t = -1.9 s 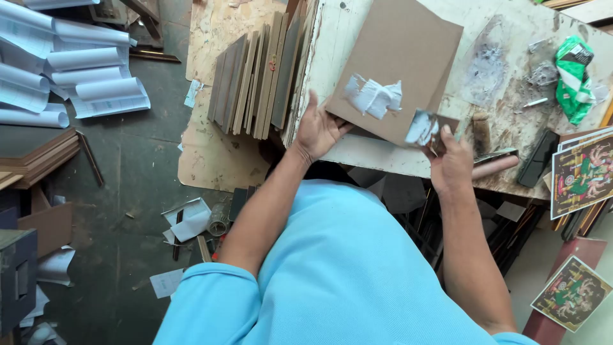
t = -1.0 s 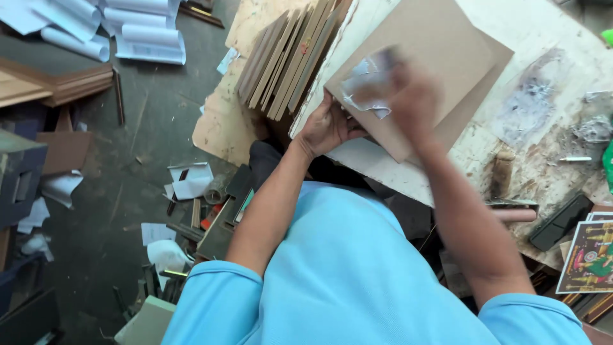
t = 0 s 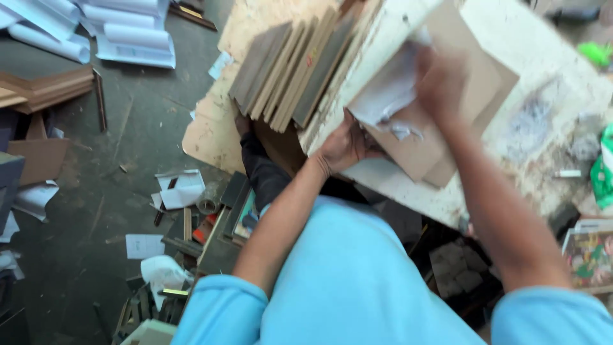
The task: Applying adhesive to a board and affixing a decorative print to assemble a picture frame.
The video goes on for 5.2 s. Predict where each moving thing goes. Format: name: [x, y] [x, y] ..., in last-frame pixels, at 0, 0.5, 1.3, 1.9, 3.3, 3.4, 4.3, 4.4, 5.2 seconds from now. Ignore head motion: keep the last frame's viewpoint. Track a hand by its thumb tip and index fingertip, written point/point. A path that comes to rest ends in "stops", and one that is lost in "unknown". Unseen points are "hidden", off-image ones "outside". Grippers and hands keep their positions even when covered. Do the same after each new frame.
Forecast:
brown backing board: [426, 88] [427, 76] [425, 71] [424, 69] [428, 69] [428, 74] [425, 80] [420, 71] [425, 73]
flat metal scraper: [420, 50] [367, 106] [408, 106] [383, 159] [451, 123] [479, 74] [414, 113] [387, 124] [408, 130]
left hand: [345, 104]/[383, 105] [347, 97]/[387, 100] [342, 86]/[381, 87] [350, 84]/[385, 89] [363, 94]/[383, 88] [361, 88]/[390, 100] [353, 88]/[383, 94] [350, 90]/[380, 101] [361, 91]/[387, 99]
right hand: [421, 60]/[426, 63] [379, 117]/[365, 96] [406, 113]/[405, 94] [404, 149]/[395, 134] [455, 133]/[454, 127] [481, 89]/[477, 73] [416, 110]/[419, 99] [396, 136]/[392, 121] [428, 135]/[418, 118]

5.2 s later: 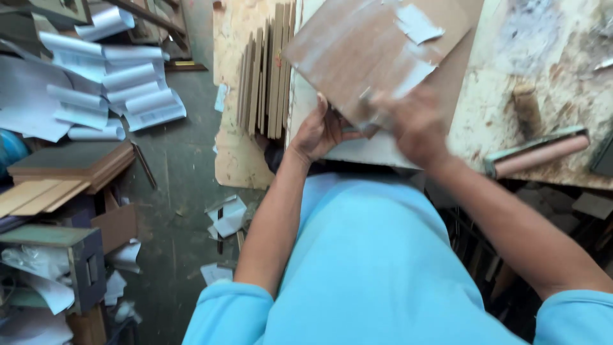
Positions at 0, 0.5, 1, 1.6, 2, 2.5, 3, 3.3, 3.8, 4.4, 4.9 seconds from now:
brown backing board: [377, 46] [378, 27] [370, 40] [387, 57] [381, 65] [386, 74] [400, 66] [396, 71] [395, 64] [390, 61] [379, 60]
flat metal scraper: [374, 113] [370, 126] [454, 14] [393, 127] [392, 78] [335, 114] [328, 113] [324, 114] [326, 122] [391, 84] [400, 88]
left hand: [317, 91]/[352, 86] [320, 86]/[351, 85] [309, 87]/[335, 80] [358, 113]/[371, 96] [298, 109]/[336, 95] [300, 119]/[343, 103] [316, 117]/[353, 105] [314, 118]/[354, 106] [315, 115]/[354, 109] [311, 112]/[350, 99] [313, 111]/[351, 100]
right hand: [398, 110]/[377, 98] [390, 128]/[375, 117] [490, 2]/[483, 7] [408, 123]/[391, 113] [395, 76]/[389, 71] [347, 108]/[328, 90] [331, 120]/[323, 96] [319, 121]/[310, 99] [350, 123]/[327, 108] [399, 78]/[389, 73] [414, 89]/[410, 90]

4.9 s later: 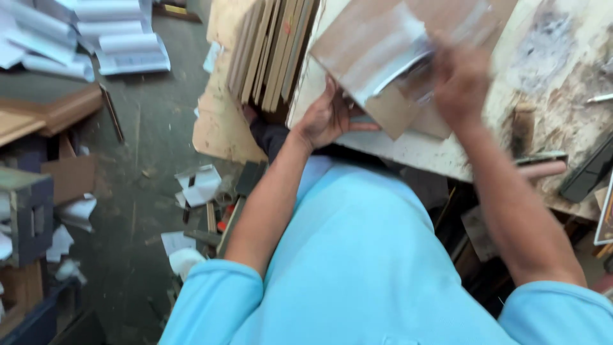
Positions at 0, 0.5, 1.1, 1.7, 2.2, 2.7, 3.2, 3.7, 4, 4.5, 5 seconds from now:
brown backing board: [407, 40] [405, 53] [403, 49] [399, 47] [409, 31] [410, 30] [409, 62] [401, 59] [411, 55] [413, 46] [410, 44]
flat metal scraper: [420, 75] [403, 118] [395, 149] [437, 115] [409, 125] [498, 79] [496, 46] [494, 11] [344, 107] [382, 77] [418, 54]
right hand: [433, 79]/[430, 78] [419, 114]/[406, 95] [416, 129]/[406, 118] [437, 132]/[425, 107] [403, 134]/[399, 122] [494, 79]/[501, 65] [419, 8]/[418, 6] [492, 12]/[491, 3] [364, 110]/[352, 93] [399, 85]/[393, 70] [430, 64]/[424, 52]

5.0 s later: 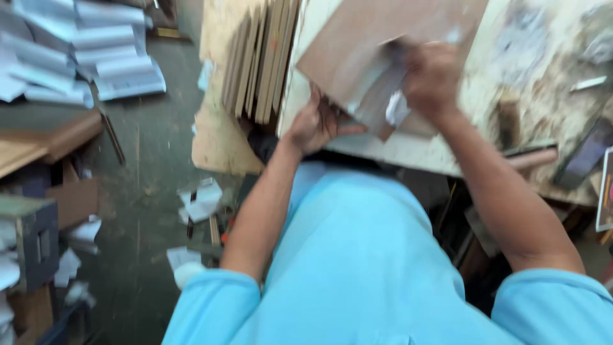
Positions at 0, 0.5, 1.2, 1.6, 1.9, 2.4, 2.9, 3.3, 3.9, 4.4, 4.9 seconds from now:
brown backing board: [388, 46] [386, 47] [384, 48] [377, 53] [386, 53] [373, 55] [382, 44] [404, 43] [412, 45] [424, 49] [424, 49]
flat metal scraper: [397, 56] [429, 36] [420, 122] [381, 101] [356, 87] [445, 33] [399, 136] [543, 63] [508, 69] stops
left hand: [311, 80]/[350, 80] [313, 80]/[348, 78] [318, 84]/[354, 82] [316, 88]/[346, 80] [321, 88]/[358, 90] [317, 86]/[350, 82] [328, 75]/[358, 74] [359, 97]/[367, 105] [367, 98]/[358, 76] [363, 103]/[363, 87] [327, 150]/[328, 130]
right hand: [410, 64]/[402, 53] [437, 41]/[435, 31] [431, 126]/[421, 110] [464, 14]/[461, 13] [387, 90]/[374, 72] [468, 45]/[466, 39] [443, 127]/[435, 123] [578, 64]/[582, 48] [454, 111]/[468, 94] [474, 135]/[482, 127] [548, 239]/[542, 235]

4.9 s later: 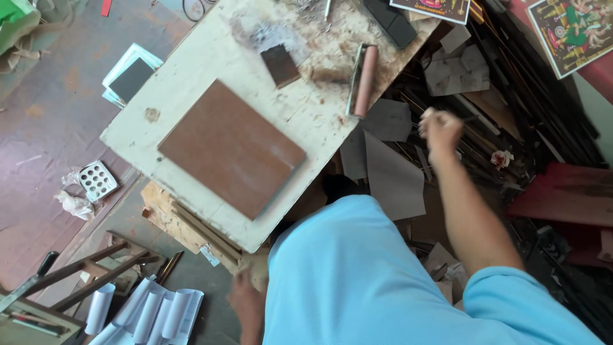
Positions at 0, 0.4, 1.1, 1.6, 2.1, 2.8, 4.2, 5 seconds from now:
colorful deity print: [433, 6] [433, 6] [461, 3] [310, 104] [223, 224] [177, 210] [200, 166] [201, 165]
left hand: [262, 276]/[249, 265] [295, 300]/[287, 289] [285, 232]/[280, 231] [270, 177]/[237, 140] [98, 286]/[91, 281] [92, 191]/[97, 191] [175, 113]/[171, 117] [176, 112]/[170, 117]
right hand: [431, 115]/[424, 118] [474, 15]/[468, 25] [478, 19]/[480, 14] [343, 156]/[325, 147] [263, 191]/[256, 187] [239, 181]/[235, 182] [268, 172]/[272, 169] [268, 169]/[271, 170]

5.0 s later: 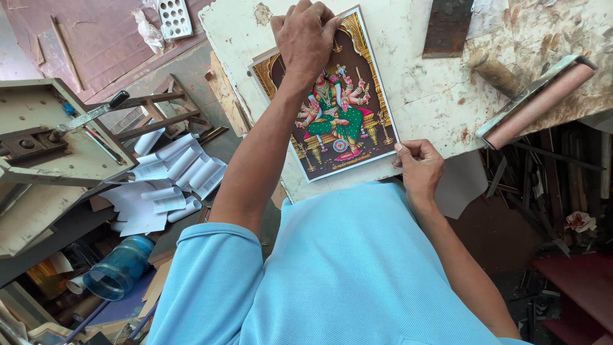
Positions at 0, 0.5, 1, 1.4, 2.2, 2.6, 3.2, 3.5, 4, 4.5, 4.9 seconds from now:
left hand: [340, 18]/[329, 20] [340, 17]/[329, 20] [340, 18]/[328, 22] [341, 19]/[328, 22] [344, 20]/[330, 24] [351, 14]/[339, 20] [353, 13]/[339, 16] [351, 14]/[343, 13] [280, 52]/[273, 49] [262, 78]/[250, 70] [314, 179]/[302, 165]
right hand: [398, 144]/[400, 146] [398, 144]/[401, 144] [398, 144]/[401, 145] [399, 144]/[401, 146] [398, 145]/[401, 147] [397, 145]/[400, 147] [397, 146]/[400, 149] [398, 146]/[401, 149] [401, 148]/[403, 150] [405, 147]/[408, 148] [409, 134]/[413, 135]

